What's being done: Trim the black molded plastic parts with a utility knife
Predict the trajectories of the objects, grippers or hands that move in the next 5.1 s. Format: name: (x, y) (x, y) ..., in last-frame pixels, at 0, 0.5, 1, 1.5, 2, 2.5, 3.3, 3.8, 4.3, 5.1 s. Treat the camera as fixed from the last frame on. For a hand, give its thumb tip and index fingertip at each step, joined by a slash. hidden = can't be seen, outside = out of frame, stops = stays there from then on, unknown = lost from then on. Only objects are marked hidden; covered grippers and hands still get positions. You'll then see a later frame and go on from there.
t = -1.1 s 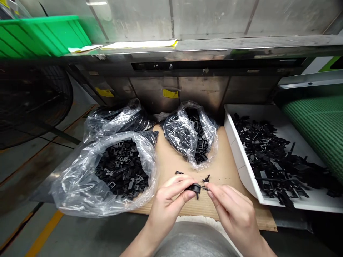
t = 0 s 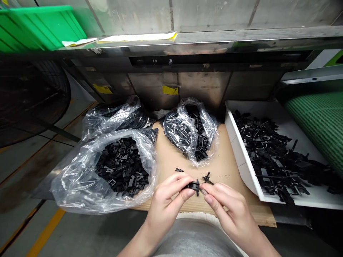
metal utility knife: (219, 198) (226, 195) (228, 203) (223, 200) (224, 194) (230, 205) (224, 200) (227, 201) (228, 201) (222, 223)
black plastic buckle: (193, 186) (195, 191) (198, 192) (200, 196) (195, 182) (189, 200) (190, 210) (192, 211) (193, 212) (186, 192)
left hand: (193, 190)/(200, 188) (197, 194)/(203, 194) (192, 192)/(205, 188) (194, 193)/(206, 190) (192, 186)/(199, 182) (186, 183)/(190, 204) (191, 192)/(190, 213) (193, 192)/(192, 213) (195, 193)/(194, 217) (187, 177)/(191, 195)
right hand: (208, 197)/(198, 189) (211, 191)/(204, 185) (219, 196)/(210, 198) (208, 195)/(213, 216) (217, 195)/(206, 184) (213, 212)/(203, 205) (203, 211)/(203, 210) (207, 213)/(206, 211) (208, 217)/(203, 212) (204, 226)/(195, 220)

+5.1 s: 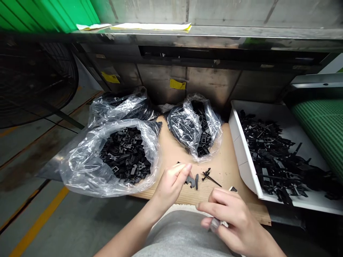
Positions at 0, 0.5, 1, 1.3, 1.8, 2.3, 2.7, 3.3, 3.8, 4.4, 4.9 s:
metal utility knife: (222, 211) (217, 191) (217, 186) (223, 187) (222, 190) (220, 189) (232, 181) (224, 189) (218, 179) (223, 187) (226, 189)
black plastic buckle: (190, 181) (194, 177) (188, 178) (121, 155) hidden hidden hidden hidden hidden hidden hidden
black plastic buckle: (179, 163) (179, 163) (179, 163) (179, 163) (182, 164) (194, 175) (201, 187) (201, 179) (203, 181) (197, 176) (198, 179)
left hand: (192, 166)/(194, 184) (190, 165)/(197, 176) (183, 166)/(189, 174) (132, 152)/(133, 150) (187, 166)/(188, 164) (195, 180)/(200, 175) (200, 188)/(206, 181) (202, 185)/(208, 177) (206, 186)/(210, 179) (199, 178)/(204, 174) (199, 183)/(209, 176)
right hand: (205, 212)/(196, 206) (204, 183)/(199, 186) (205, 179)/(203, 178) (209, 183)/(207, 184) (214, 186)/(211, 183) (207, 186)/(200, 183) (218, 175)/(212, 175) (212, 180)/(204, 186) (208, 175)/(210, 179) (215, 186)/(207, 177) (216, 188)/(206, 178)

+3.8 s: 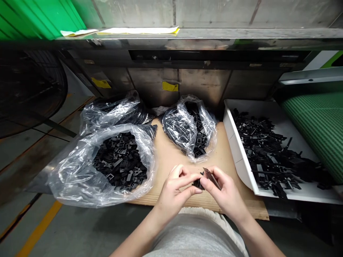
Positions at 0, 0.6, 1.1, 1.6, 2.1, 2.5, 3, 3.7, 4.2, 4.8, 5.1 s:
metal utility knife: (213, 180) (218, 188) (221, 189) (220, 191) (219, 201) (220, 198) (213, 211) (221, 196) (216, 216) (215, 186) (215, 194)
black plastic buckle: (198, 183) (192, 179) (192, 183) (191, 184) (193, 187) (194, 187) (194, 189) (196, 190) (195, 188) (193, 183) (149, 168)
left hand: (201, 188)/(205, 180) (194, 181)/(199, 176) (194, 186)/(204, 178) (193, 187)/(202, 185) (193, 187)/(203, 184) (194, 188)/(204, 184) (191, 188)/(202, 184) (190, 191)/(201, 185) (193, 190)/(201, 183) (195, 188)/(199, 179) (158, 163)/(164, 158)
right hand: (203, 176)/(206, 181) (210, 187)/(202, 179) (211, 189)/(201, 180) (210, 191)/(200, 181) (207, 195)/(198, 196) (209, 193)/(200, 189) (205, 202)/(199, 209) (208, 191)/(201, 195) (208, 207)/(204, 219) (204, 175)/(204, 181) (206, 179)/(205, 181)

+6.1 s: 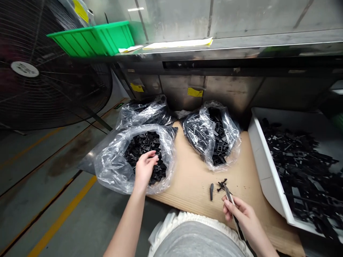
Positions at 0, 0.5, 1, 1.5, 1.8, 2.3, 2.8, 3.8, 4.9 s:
metal utility knife: (235, 213) (248, 208) (236, 194) (246, 200) (239, 198) (242, 197) (248, 208) (243, 194) (242, 197)
flat black plastic lever: (212, 191) (215, 185) (218, 197) (213, 184) (219, 190) (212, 181) (213, 183) (223, 187) (218, 186)
left hand: (159, 156)/(159, 153) (220, 188)/(218, 189) (223, 202)/(223, 191) (219, 193)/(216, 183) (221, 201)/(223, 186) (212, 186)/(215, 183) (210, 188)/(215, 186) (214, 182)/(216, 183) (214, 188)/(219, 190)
right hand: (225, 199)/(222, 201) (240, 197)/(234, 197) (222, 192)/(216, 194) (240, 199)/(230, 187) (227, 195)/(222, 195) (236, 197)/(226, 184) (231, 197)/(223, 186) (228, 182)/(227, 190) (229, 190)/(220, 182)

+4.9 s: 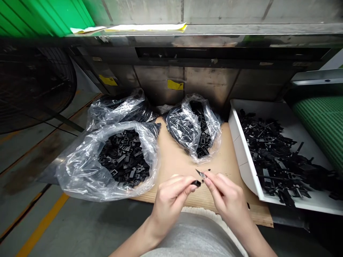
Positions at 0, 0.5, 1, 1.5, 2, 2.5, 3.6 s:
metal utility knife: (221, 188) (220, 197) (226, 183) (219, 192) (221, 192) (219, 188) (218, 184)
flat black plastic lever: (196, 183) (194, 180) (195, 183) (193, 186) (193, 182) (197, 191) (197, 189)
left hand: (194, 185)/(199, 186) (193, 180)/(197, 183) (195, 182)/(200, 193) (194, 181)/(197, 193) (194, 176)/(195, 189) (197, 183)/(199, 198) (198, 182)/(199, 197)
right hand: (208, 184)/(200, 177) (210, 193)/(202, 184) (217, 178)/(210, 174) (205, 183)/(205, 197) (211, 192)/(200, 189) (210, 186)/(201, 181) (204, 185)/(201, 181)

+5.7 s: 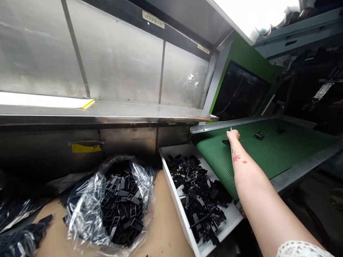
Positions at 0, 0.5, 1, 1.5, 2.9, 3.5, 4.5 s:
metal utility knife: (231, 130) (215, 128) outside outside outside outside outside
black plastic molding runner: (227, 143) (213, 137) outside hidden outside stops
right hand: (225, 130)/(228, 129) (211, 130)/(213, 129) outside outside outside outside outside

